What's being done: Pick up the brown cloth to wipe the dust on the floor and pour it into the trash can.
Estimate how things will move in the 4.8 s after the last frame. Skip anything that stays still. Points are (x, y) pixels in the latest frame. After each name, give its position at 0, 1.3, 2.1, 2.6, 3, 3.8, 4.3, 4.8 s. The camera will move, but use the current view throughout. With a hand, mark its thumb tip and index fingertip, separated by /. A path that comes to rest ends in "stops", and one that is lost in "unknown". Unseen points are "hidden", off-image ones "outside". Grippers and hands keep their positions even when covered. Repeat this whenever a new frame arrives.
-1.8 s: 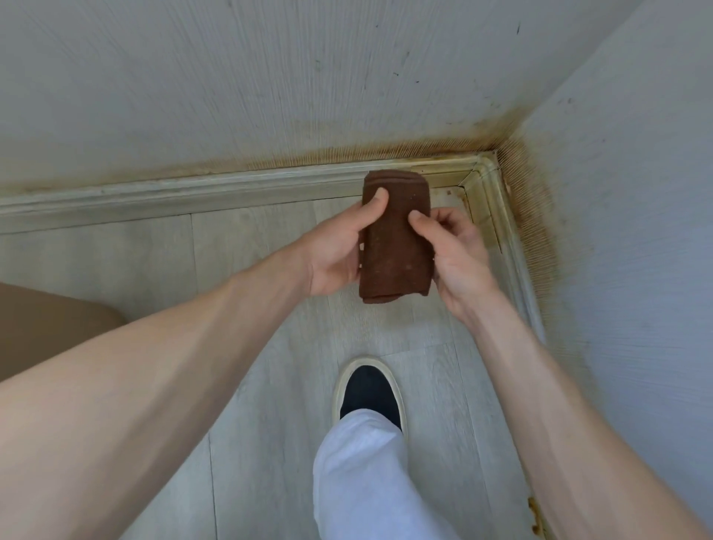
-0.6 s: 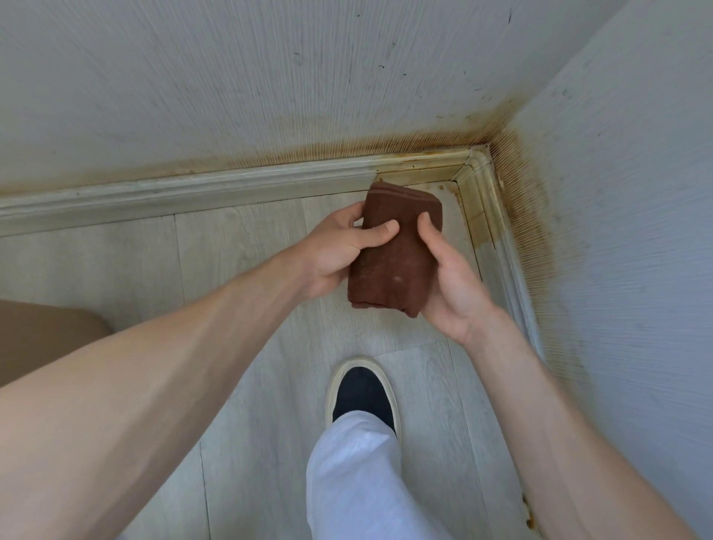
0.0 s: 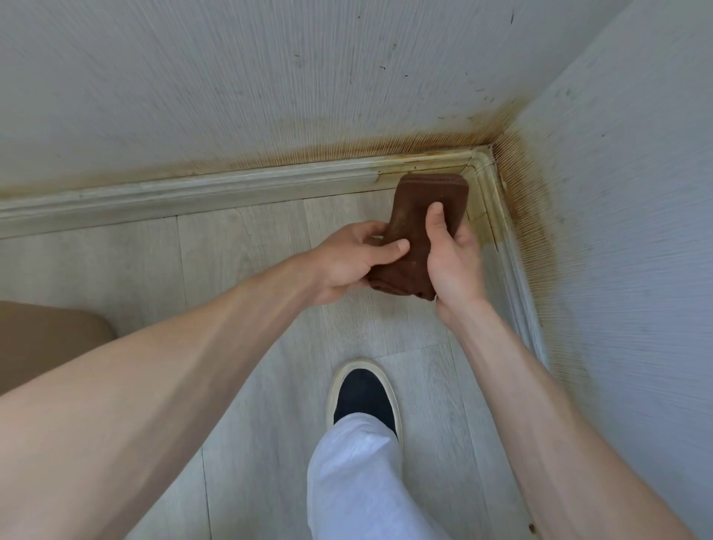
brown cloth: (419, 232) (430, 254) (367, 260) (371, 259) (369, 268) (311, 163) hidden hidden
left hand: (407, 246)/(404, 236) (254, 245)/(265, 252) (257, 247)/(270, 258) (258, 248)/(271, 256) (251, 253)/(263, 259) outside unknown
right hand: (433, 205)/(422, 199) (427, 237)/(433, 228) (373, 288)/(356, 227) (376, 273)/(364, 245) (375, 268)/(365, 251) (335, 151)/(304, 104) unknown

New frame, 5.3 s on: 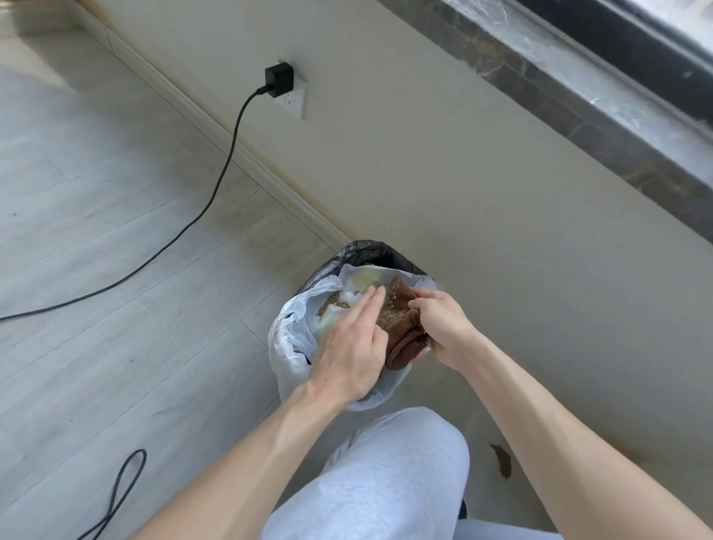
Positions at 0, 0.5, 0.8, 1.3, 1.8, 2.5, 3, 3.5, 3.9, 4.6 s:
brown cloth: (403, 323) (403, 322) (405, 334) (405, 345) (407, 329) (408, 325) (406, 334) (406, 330) (408, 325) (413, 333)
left hand: (376, 321)/(380, 285) (368, 342)/(388, 299) (370, 344)/(392, 312) (364, 340)/(393, 317) (346, 360)/(374, 338) (363, 341)/(396, 312) (354, 333)/(384, 314) (359, 319)/(384, 287) (371, 329)/(405, 307) (380, 303)/(401, 252)
right hand: (417, 312)/(394, 298) (411, 309)/(387, 292) (415, 320)/(391, 312) (419, 323)/(392, 323) (425, 312)/(399, 308) (427, 312)/(407, 313) (425, 312)/(405, 316) (426, 312)/(406, 301) (422, 307)/(406, 296) (416, 319)/(412, 315)

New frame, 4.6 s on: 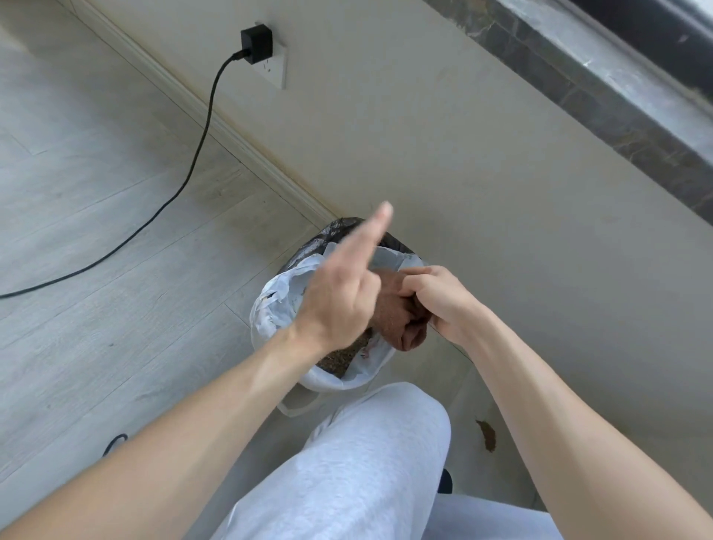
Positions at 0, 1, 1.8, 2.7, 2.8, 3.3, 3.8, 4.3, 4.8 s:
brown cloth: (399, 312) (398, 294) (399, 302) (449, 275) (463, 284) (509, 370) (515, 501) (502, 444) (529, 459)
left hand: (364, 280)/(385, 227) (339, 283)/(374, 232) (393, 276)/(391, 278) (430, 255)/(434, 276) (454, 264)/(454, 271) (527, 361)/(518, 347) (446, 380)/(442, 364) (444, 369)/(443, 354) (453, 368)/(453, 353)
right hand: (402, 297)/(398, 293) (418, 288)/(399, 273) (386, 275)/(394, 261) (467, 271)/(460, 254) (484, 285)/(480, 271) (524, 373)/(509, 363) (524, 495)/(532, 499) (508, 444)/(512, 442) (538, 457)/(543, 450)

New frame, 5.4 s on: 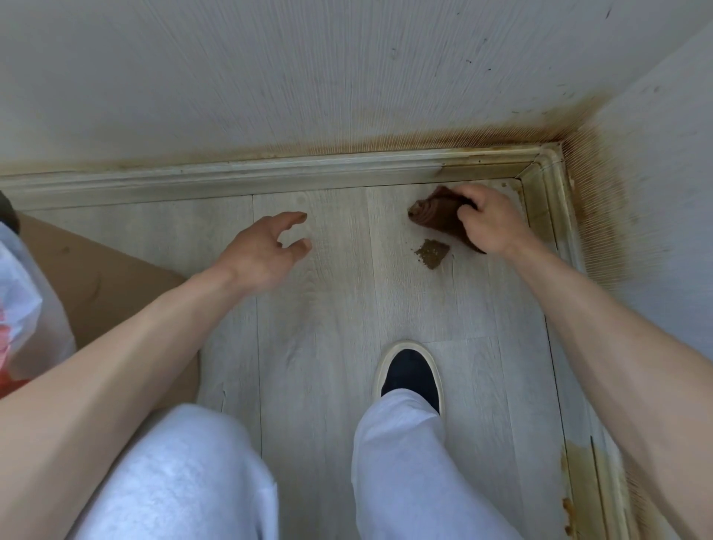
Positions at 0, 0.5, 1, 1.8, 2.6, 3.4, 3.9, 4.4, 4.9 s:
brown cloth: (446, 216) (412, 235) (476, 243) (429, 245) (426, 227) (460, 241) outside outside outside
left hand: (310, 234)/(306, 208) (314, 235)/(309, 210) (315, 238)/(313, 210) (320, 244)/(316, 214) (320, 243)/(317, 215) (293, 219)/(294, 180) outside outside outside
right hand: (465, 208)/(443, 194) (424, 225)/(402, 228) (484, 230)/(483, 214) (424, 275)/(425, 229) (431, 250)/(418, 222) (461, 232)/(473, 207) unknown

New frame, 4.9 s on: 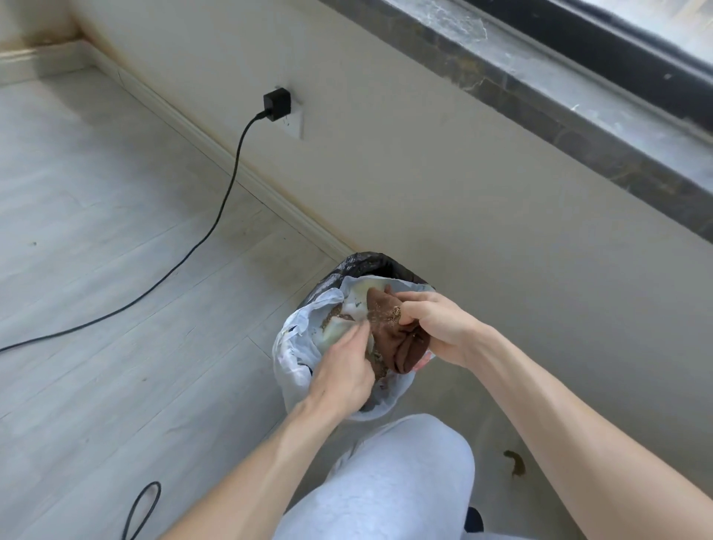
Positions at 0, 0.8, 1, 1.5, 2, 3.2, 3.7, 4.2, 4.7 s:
brown cloth: (397, 332) (396, 335) (396, 334) (397, 332) (404, 335) (399, 309) (400, 307) (405, 309) (400, 315)
left hand: (350, 355)/(365, 305) (343, 317)/(358, 288) (341, 346)/(365, 312) (344, 344)/(371, 322) (349, 344)/(380, 320) (389, 295)/(392, 291) (389, 307)/(399, 298) (398, 308)/(391, 299) (375, 306)/(385, 297)
right hand: (400, 325)/(380, 308) (397, 312)/(392, 313) (404, 308)/(397, 309) (413, 300)/(403, 313) (424, 307)/(423, 316) (414, 311)/(409, 297) (416, 302)/(413, 296) (415, 296)/(410, 301) (415, 290)/(411, 309)

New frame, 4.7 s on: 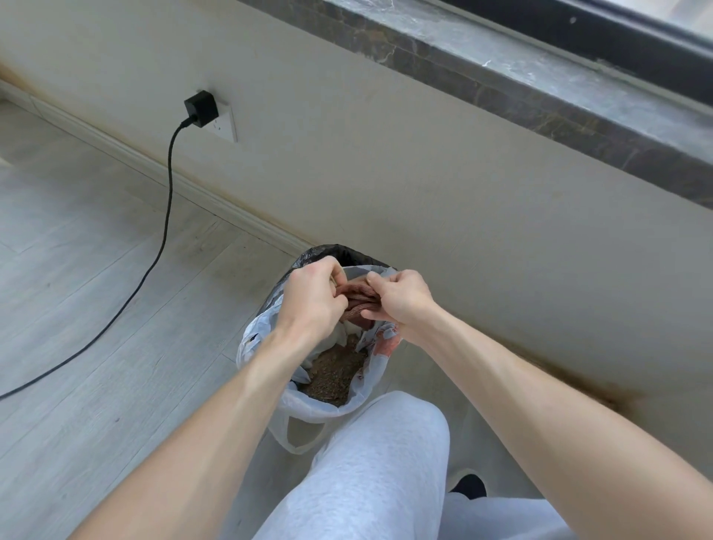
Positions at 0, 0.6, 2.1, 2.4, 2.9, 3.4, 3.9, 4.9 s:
brown cloth: (359, 302) (359, 300) (529, 440) (540, 493) (535, 437) (544, 418) (509, 405) (541, 424)
left hand: (332, 298)/(340, 287) (338, 291)/(335, 296) (495, 369)/(489, 354) (478, 379)/(474, 368) (475, 375)/(477, 369) (473, 370)/(476, 364) (472, 367)/(476, 361) (483, 372)/(487, 366)
right hand: (371, 274)/(369, 294) (372, 272)/(384, 278) (540, 429)/(540, 425) (550, 484)/(562, 490) (544, 434)/(552, 435) (551, 416)/(554, 405) (528, 404)/(507, 395) (551, 426)/(549, 410)

